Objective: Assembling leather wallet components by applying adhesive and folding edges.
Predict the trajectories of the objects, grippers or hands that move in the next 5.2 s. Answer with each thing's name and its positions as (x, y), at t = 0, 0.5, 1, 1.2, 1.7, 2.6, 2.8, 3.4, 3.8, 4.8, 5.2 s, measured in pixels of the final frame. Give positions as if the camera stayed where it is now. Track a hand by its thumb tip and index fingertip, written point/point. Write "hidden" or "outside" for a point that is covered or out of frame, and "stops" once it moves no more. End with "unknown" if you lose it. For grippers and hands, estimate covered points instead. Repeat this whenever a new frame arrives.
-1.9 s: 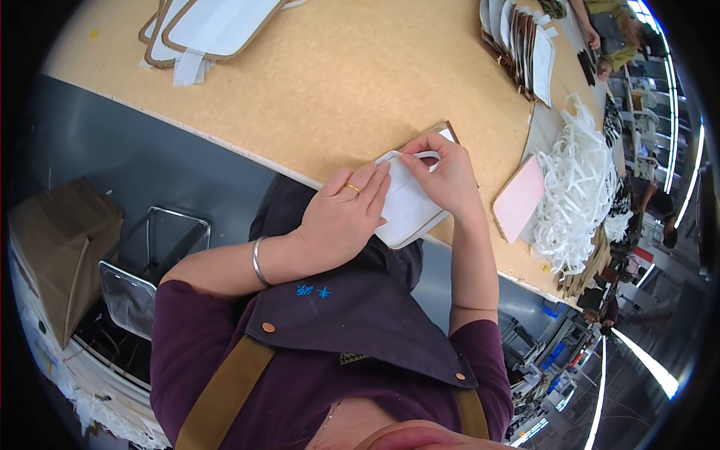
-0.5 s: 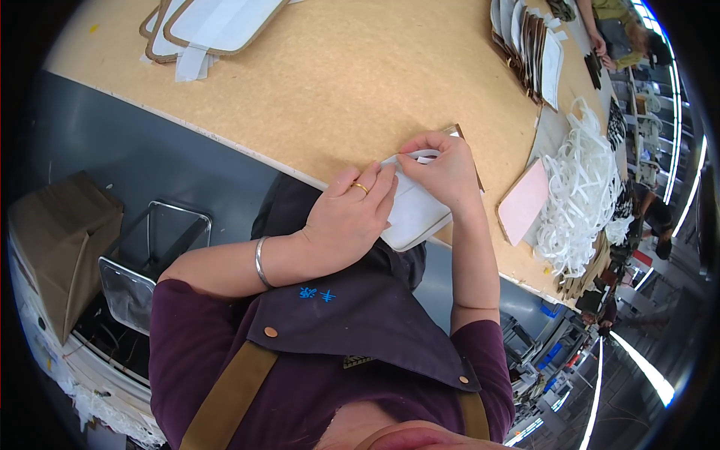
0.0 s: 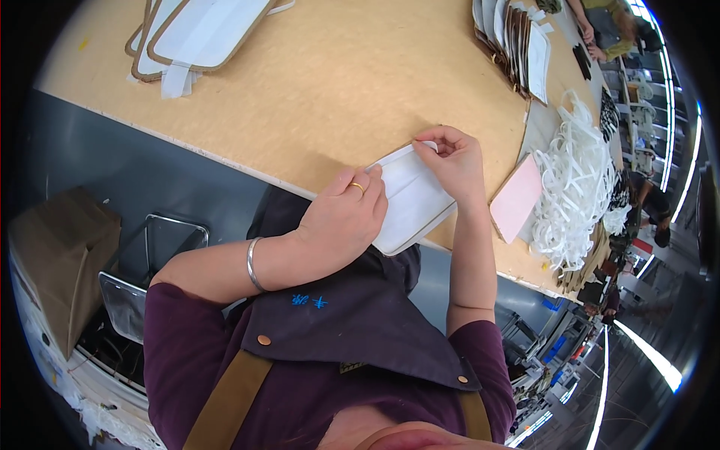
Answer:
white-backed leather wallet panel: (407, 200) (406, 199) (417, 192) (418, 190) (413, 193) (402, 193) (413, 190) (430, 210) (428, 207) (546, 70) (546, 70)
stack of brown-edged panels with gold rings: (205, 29) (205, 29) (205, 29) (205, 29) (205, 29) (205, 29) (205, 29) (205, 29) (205, 29) (205, 29) (211, 4)
left hand: (363, 221)/(374, 181) (367, 223)/(373, 185) (394, 216)/(394, 186) (394, 213)/(394, 185) (393, 215)/(395, 188) (357, 177)/(355, 161) (363, 161)/(358, 148) (393, 174)/(400, 170) (404, 185)/(408, 180) (340, 162)/(345, 152) (232, 27)/outside
right hand: (417, 145)/(418, 141) (414, 142)/(418, 138) (436, 132)/(438, 126) (434, 131)/(437, 124) (442, 152)/(440, 134) (440, 177)/(457, 139) (453, 180)/(480, 147) (475, 216)/(506, 195) (475, 218)/(499, 201) (554, 129)/(582, 135) (520, 149)/(533, 134)

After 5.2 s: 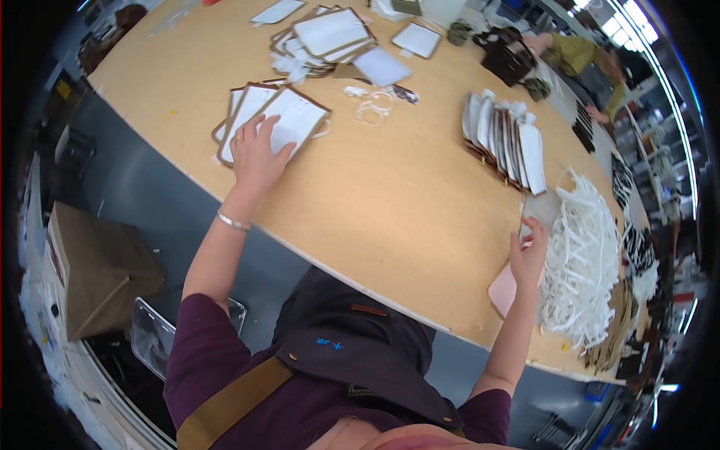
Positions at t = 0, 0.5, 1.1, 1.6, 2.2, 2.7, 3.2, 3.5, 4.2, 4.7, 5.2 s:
stack of brown-edged panels with gold rings: (276, 126) (282, 140) (274, 168) (261, 154) (268, 153) (251, 151) (264, 149) (264, 152) (261, 163) (267, 167) (299, 159)
left hand: (289, 146)/(276, 118) (288, 145)/(279, 135) (264, 136)/(244, 122) (265, 131)/(263, 133) (272, 123)/(276, 116) (268, 123)/(270, 123) (276, 123)/(277, 114) (270, 120)/(279, 119) (274, 140)/(287, 136) (283, 133)/(293, 126) (290, 164)/(297, 132)
right hand: (517, 236)/(526, 219) (345, 168)/(366, 142) (316, 171)/(331, 151) (303, 137)/(317, 114) (312, 142)/(314, 120) (301, 123)/(291, 107) (304, 133)/(294, 111) (312, 136)/(309, 116) (310, 149)/(307, 122) (324, 154)/(315, 128) (333, 142)/(349, 135)

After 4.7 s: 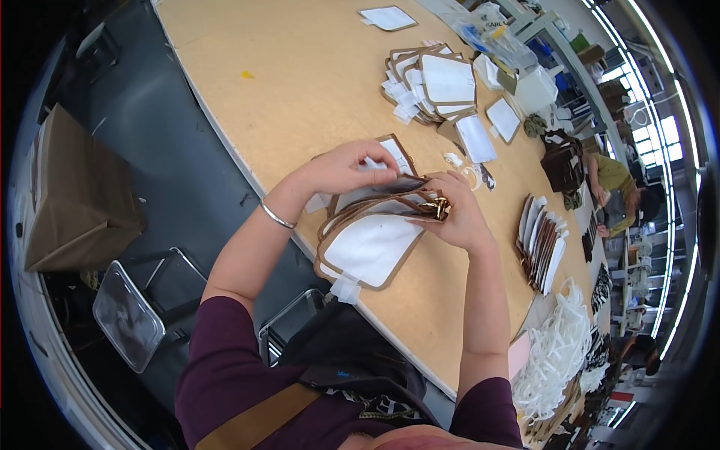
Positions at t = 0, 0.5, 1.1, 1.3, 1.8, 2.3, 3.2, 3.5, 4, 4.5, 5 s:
stack of brown-edged panels with gold rings: (377, 222) (399, 217) (370, 206) stops
large stack of brown-edged white panels: (435, 83) (435, 83) (435, 83) (427, 83) (427, 80) (453, 71) (453, 311) (447, 307) (451, 310) stops
left hand: (392, 182)/(395, 172) (378, 212)/(391, 176) (429, 163)/(446, 162) (410, 80)/(373, 54) (418, 76)/(406, 76) (457, 43)/(452, 39) (449, 301)/(468, 267) (454, 324)/(469, 322) (443, 329)/(453, 317) (443, 311)/(450, 296) (445, 296)/(446, 288)
right hand: (418, 217)/(422, 190) (421, 203)/(428, 195) (453, 234)/(452, 234) (451, 237)/(451, 236) (444, 233)/(446, 234) (453, 225)/(453, 226) (482, 325)/(508, 306) (468, 327)/(493, 308) (476, 344)/(483, 343) (472, 355)/(476, 355) (476, 349)/(479, 346)

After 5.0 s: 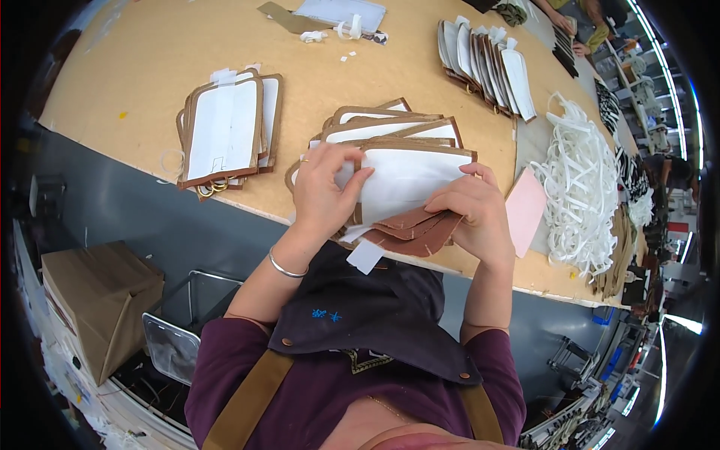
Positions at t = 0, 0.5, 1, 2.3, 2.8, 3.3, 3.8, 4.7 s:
large stack of brown-edged white panels: (397, 183) (396, 182) (396, 182) (388, 176) (378, 172) (383, 175) (380, 174) (386, 174)
left hand: (368, 166)/(360, 157) (364, 157)/(365, 146) (368, 168)/(361, 149) (359, 172)/(350, 156) (389, 211)/(383, 195) (337, 148)/(332, 142) (342, 159)/(340, 155) (367, 153)/(354, 134)
right hand: (444, 213)/(440, 207) (444, 213)/(440, 208) (444, 207)/(439, 204) (435, 211)/(423, 194) (436, 210)/(428, 199) (431, 213)/(419, 199) (428, 208)/(421, 196) (429, 209)/(418, 188)

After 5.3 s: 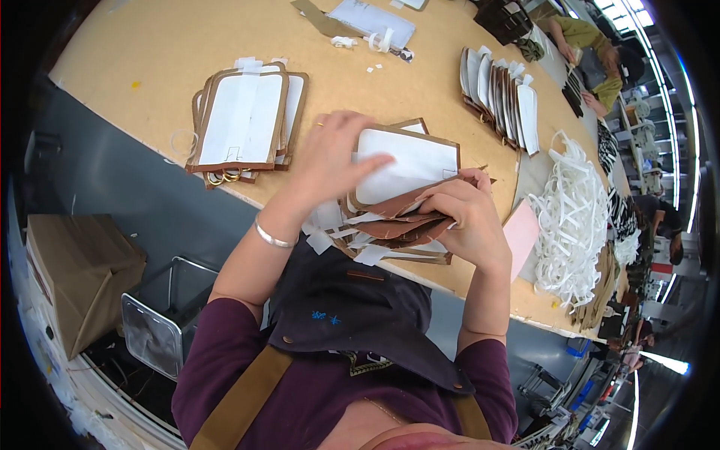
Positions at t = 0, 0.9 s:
left hand: (391, 167)/(386, 146) (363, 156)/(361, 151)

